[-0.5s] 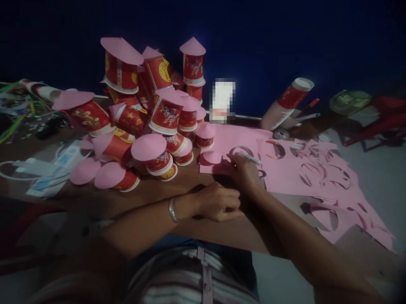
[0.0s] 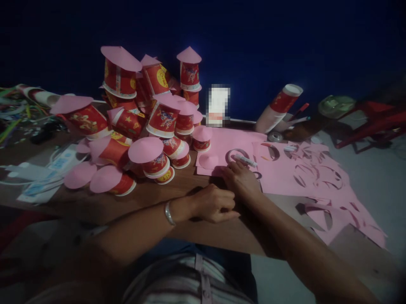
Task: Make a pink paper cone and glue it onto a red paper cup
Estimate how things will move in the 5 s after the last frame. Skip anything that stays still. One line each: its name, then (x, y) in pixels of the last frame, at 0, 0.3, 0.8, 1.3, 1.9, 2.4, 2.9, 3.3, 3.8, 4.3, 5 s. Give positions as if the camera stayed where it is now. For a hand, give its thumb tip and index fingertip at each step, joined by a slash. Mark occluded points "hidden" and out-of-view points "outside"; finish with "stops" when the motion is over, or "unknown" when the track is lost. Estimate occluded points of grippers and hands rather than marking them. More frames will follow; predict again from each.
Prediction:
red paper cup: (287, 97) (287, 97) (287, 97) (292, 88) (242, 144) (227, 171) (230, 178) (234, 185) (234, 183) (232, 187) (233, 187)
white marker with orange end: hidden (273, 146) (273, 146) (273, 146) (273, 146) (273, 146) (273, 146) (273, 146) (273, 146) (273, 146) (282, 151)
orange marker cap: hidden (265, 144) (265, 144) (265, 144) (265, 144) (265, 144) (265, 144) (265, 144) (265, 144) (265, 144) (273, 148)
tape roll: (237, 159) (237, 159) (237, 159) (237, 159) (237, 159) (237, 159) (236, 157) (234, 153) (247, 140) stops
small glue tube: (245, 160) (245, 160) (245, 160) (245, 160) (245, 160) (249, 159) (243, 162) (241, 156) (252, 140) stops
left hand: (238, 214)/(222, 213) (236, 203)/(223, 206) (234, 198)/(223, 202) (230, 195)/(221, 200) (229, 179)/(212, 149) (234, 187)/(225, 165) (232, 191)/(230, 170) (233, 199)/(235, 174) (235, 199)/(233, 173) (232, 202)/(234, 175) (233, 203)/(236, 178)
right hand: (225, 174)/(221, 172) (238, 184)/(232, 181) (294, 115)/(297, 105) (293, 83)/(299, 82) (251, 135)/(255, 115) (248, 157)/(246, 156) (243, 163)/(243, 160) (244, 160)/(239, 156) (277, 144)/(274, 142) (289, 149)/(289, 150) (280, 153)/(278, 155)

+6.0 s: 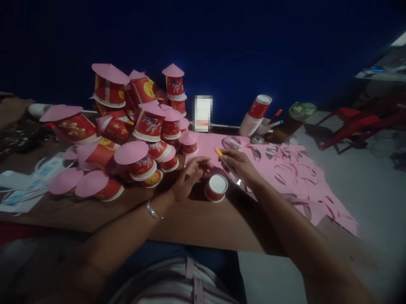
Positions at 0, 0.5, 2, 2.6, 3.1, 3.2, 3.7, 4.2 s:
red paper cup: (216, 188) (216, 188) (211, 171) (201, 168) stops
white marker with orange end: (228, 165) (218, 162) (246, 153) (229, 166) (229, 173) (230, 180) (227, 201) (226, 205)
orange marker cap: (218, 153) (203, 163) hidden (217, 163) stops
left hand: (206, 170)/(210, 160) (208, 166)/(205, 164) (211, 172)/(215, 162) (209, 178)/(213, 165) (198, 161)/(206, 158) (199, 164)/(205, 159) (195, 161)/(203, 158) (198, 164)/(203, 159)
right hand: (220, 154)/(217, 154) (223, 162)/(225, 161) (240, 147)/(243, 153) (225, 160)/(224, 165) (220, 171)/(219, 173) (215, 179)/(217, 181) (205, 193)/(205, 195) (204, 194)/(205, 194)

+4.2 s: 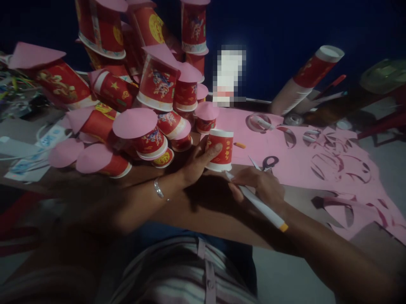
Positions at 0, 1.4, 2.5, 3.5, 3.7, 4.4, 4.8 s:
left hand: (221, 144)/(225, 139) (227, 149)/(232, 143) (223, 147)/(226, 141) (226, 150)/(228, 143) (227, 151)/(228, 144) (225, 148)/(226, 141) (224, 147)/(225, 141)

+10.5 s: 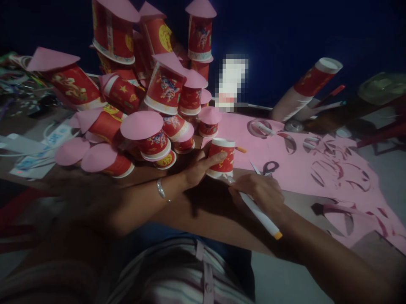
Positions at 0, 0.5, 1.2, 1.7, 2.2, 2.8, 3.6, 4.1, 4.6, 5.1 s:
right hand: (231, 184)/(231, 188) (229, 185)/(230, 188) (228, 181)/(232, 185) (230, 186)/(232, 191) (230, 189)/(230, 194) (230, 182)/(232, 188) (228, 189)/(228, 192) (228, 187)/(227, 190) (230, 194)/(228, 196) (225, 196)/(225, 198)

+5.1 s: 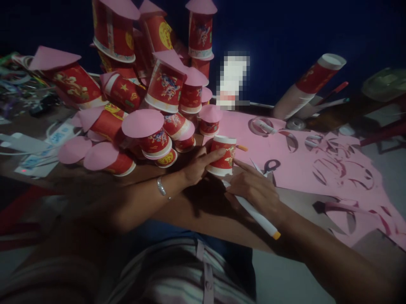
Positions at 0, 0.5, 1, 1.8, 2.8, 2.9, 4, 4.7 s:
right hand: (226, 194)/(226, 196) (230, 183)/(232, 187) stops

